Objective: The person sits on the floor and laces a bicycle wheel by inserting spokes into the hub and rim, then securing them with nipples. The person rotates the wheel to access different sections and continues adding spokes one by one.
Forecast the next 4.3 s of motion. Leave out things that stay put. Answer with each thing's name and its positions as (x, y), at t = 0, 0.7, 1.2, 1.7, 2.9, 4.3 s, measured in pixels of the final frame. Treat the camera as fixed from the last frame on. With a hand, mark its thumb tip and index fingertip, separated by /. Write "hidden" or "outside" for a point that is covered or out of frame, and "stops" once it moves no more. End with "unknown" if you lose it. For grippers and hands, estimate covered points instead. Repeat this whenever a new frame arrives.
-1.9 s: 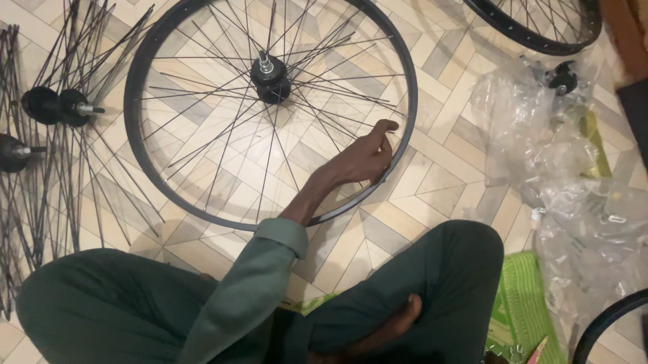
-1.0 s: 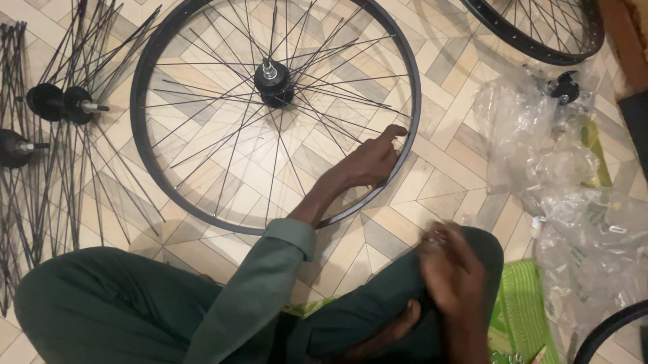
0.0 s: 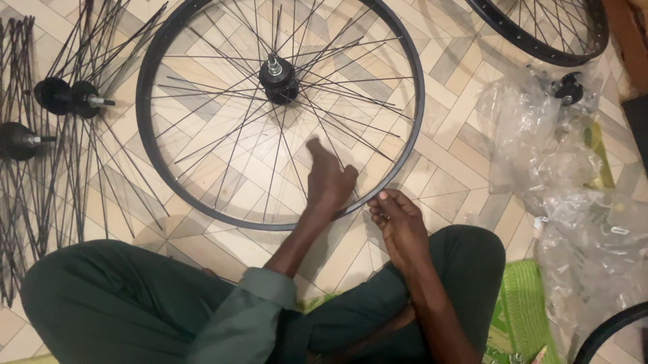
black bicycle wheel, partly laced: (280, 98) (281, 99) (283, 100) (283, 100) (294, 108) (293, 109)
handful of small silver spoke nipples: (383, 215) (421, 186) (414, 186) (411, 187) hidden (417, 197)
left hand: (353, 164)/(328, 142) (383, 153)/(375, 155) (379, 156)/(371, 158) (383, 160)/(368, 149) (401, 173)/(410, 153) (396, 178)/(407, 154)
right hand: (384, 196)/(378, 197) (403, 178)/(406, 170) (395, 184)/(401, 180) (394, 184)/(403, 174) (399, 191)/(404, 186) (399, 191)/(403, 188)

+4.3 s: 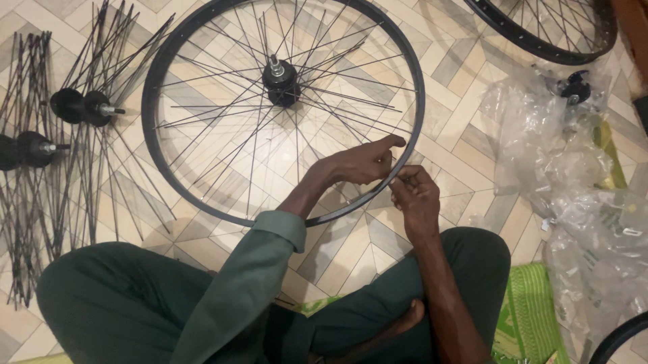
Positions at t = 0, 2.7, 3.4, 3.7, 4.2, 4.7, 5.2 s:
black bicycle wheel, partly laced: (282, 99) outside outside outside outside outside (319, 119)
right hand: (391, 180)/(395, 178) (321, 38)/(331, 24) (309, 37)/(316, 38) (307, 21)/(319, 24) (346, 51)/(356, 61) (369, 62)/(377, 67) (321, 112)/(325, 115)

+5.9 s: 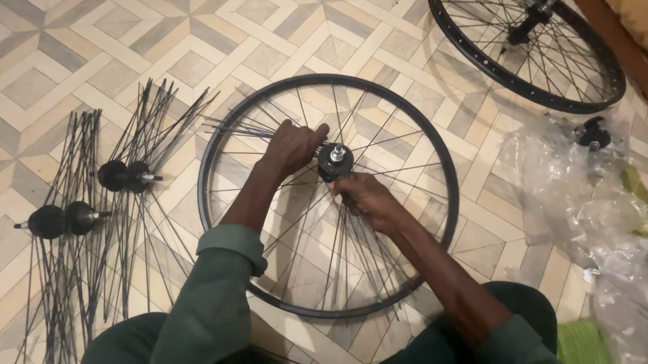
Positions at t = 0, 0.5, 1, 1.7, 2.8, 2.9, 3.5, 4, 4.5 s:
black bicycle wheel, partly laced: (331, 182) (334, 183) (339, 195) stops
left hand: (329, 135)/(329, 128) (309, 139)/(320, 105) (356, 209)/(345, 204) (351, 206)/(342, 212) (367, 217)/(356, 220) (357, 214)/(358, 219) (350, 212)/(351, 211) (374, 212)/(384, 224) (380, 192)/(390, 192)
right hand: (331, 185)/(335, 188) (363, 256)/(367, 268) (390, 259)/(372, 275) (391, 265)/(384, 266) (383, 269)/(374, 273) (384, 268)/(376, 271) (392, 264)/(390, 265) (414, 258)/(409, 260) (425, 258)/(415, 259)

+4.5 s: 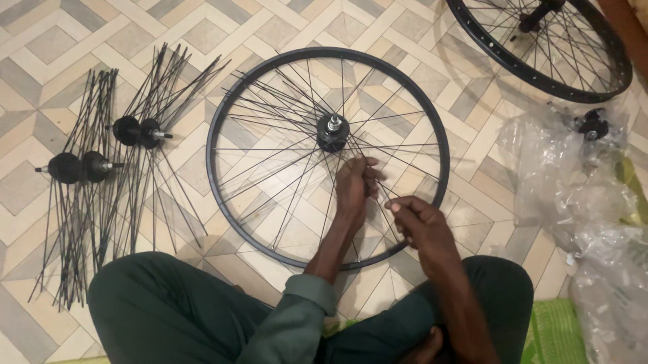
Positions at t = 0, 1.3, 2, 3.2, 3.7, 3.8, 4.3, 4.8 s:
handful of small silver spoke nipples: hidden hidden (451, 239) (469, 244) (464, 237) (464, 235) (464, 230) (456, 234)
left hand: (363, 150)/(374, 154) (412, 219)/(408, 214) (433, 222)/(429, 227) (437, 215)/(440, 210) (438, 219)/(438, 211) (436, 218)/(436, 212) (436, 216)/(437, 207) (442, 218)/(443, 203)
right hand: (395, 206)/(387, 209) (437, 219)/(435, 228) (456, 233)/(451, 224) (455, 230)/(455, 224) (442, 232)/(448, 230) (442, 231)/(448, 230) (442, 228)/(449, 220) (438, 234)/(447, 221)

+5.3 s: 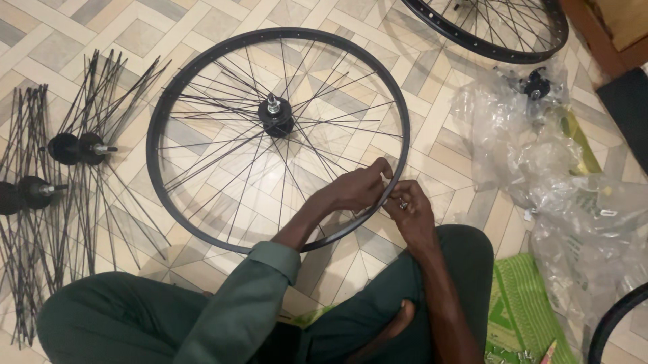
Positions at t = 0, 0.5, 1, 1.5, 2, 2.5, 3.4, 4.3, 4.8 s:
left hand: (387, 187)/(385, 173) (381, 188)/(386, 166) (380, 189)/(386, 166) (357, 237)/(353, 215) (376, 180)/(381, 177) (375, 181)/(384, 176) (379, 187)/(378, 180) (381, 180)/(383, 168) (381, 184)/(383, 169)
right hand: (384, 202)/(391, 192) (383, 203)/(389, 193) (382, 203)/(389, 194) (385, 201)/(387, 194) (405, 195)/(407, 188) (400, 192)/(401, 187) (384, 198)/(391, 192) (382, 196)/(387, 189) (380, 197)/(384, 192)

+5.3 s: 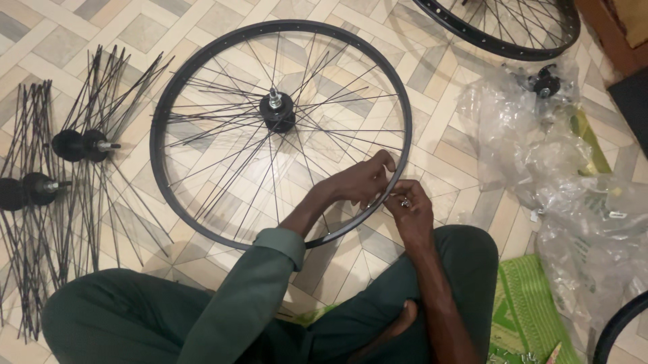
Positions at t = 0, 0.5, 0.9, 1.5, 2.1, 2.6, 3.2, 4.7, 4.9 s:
black bicycle wheel, partly laced: (280, 128) (279, 129) (280, 128) (277, 129) (278, 129) (278, 131) (277, 130) (268, 127) (267, 127)
handful of small silver spoke nipples: (405, 202) (405, 202) (403, 203) (404, 201) hidden hidden hidden hidden (394, 193)
left hand: (385, 182)/(388, 169) (381, 182)/(387, 168) (383, 183)/(386, 170) (382, 184)/(387, 168) (385, 183)/(389, 163) (265, 129)/(256, 115) (281, 150)/(269, 136) (345, 150)/(302, 135) (348, 152)/(302, 135)
right hand: (385, 198)/(391, 189) (385, 198)/(390, 193) (385, 198)/(389, 193) (387, 205)/(391, 191) (388, 202)/(391, 192) (382, 195)/(386, 195) (376, 197)/(383, 195) (398, 187)/(394, 183) (396, 179)/(391, 178)

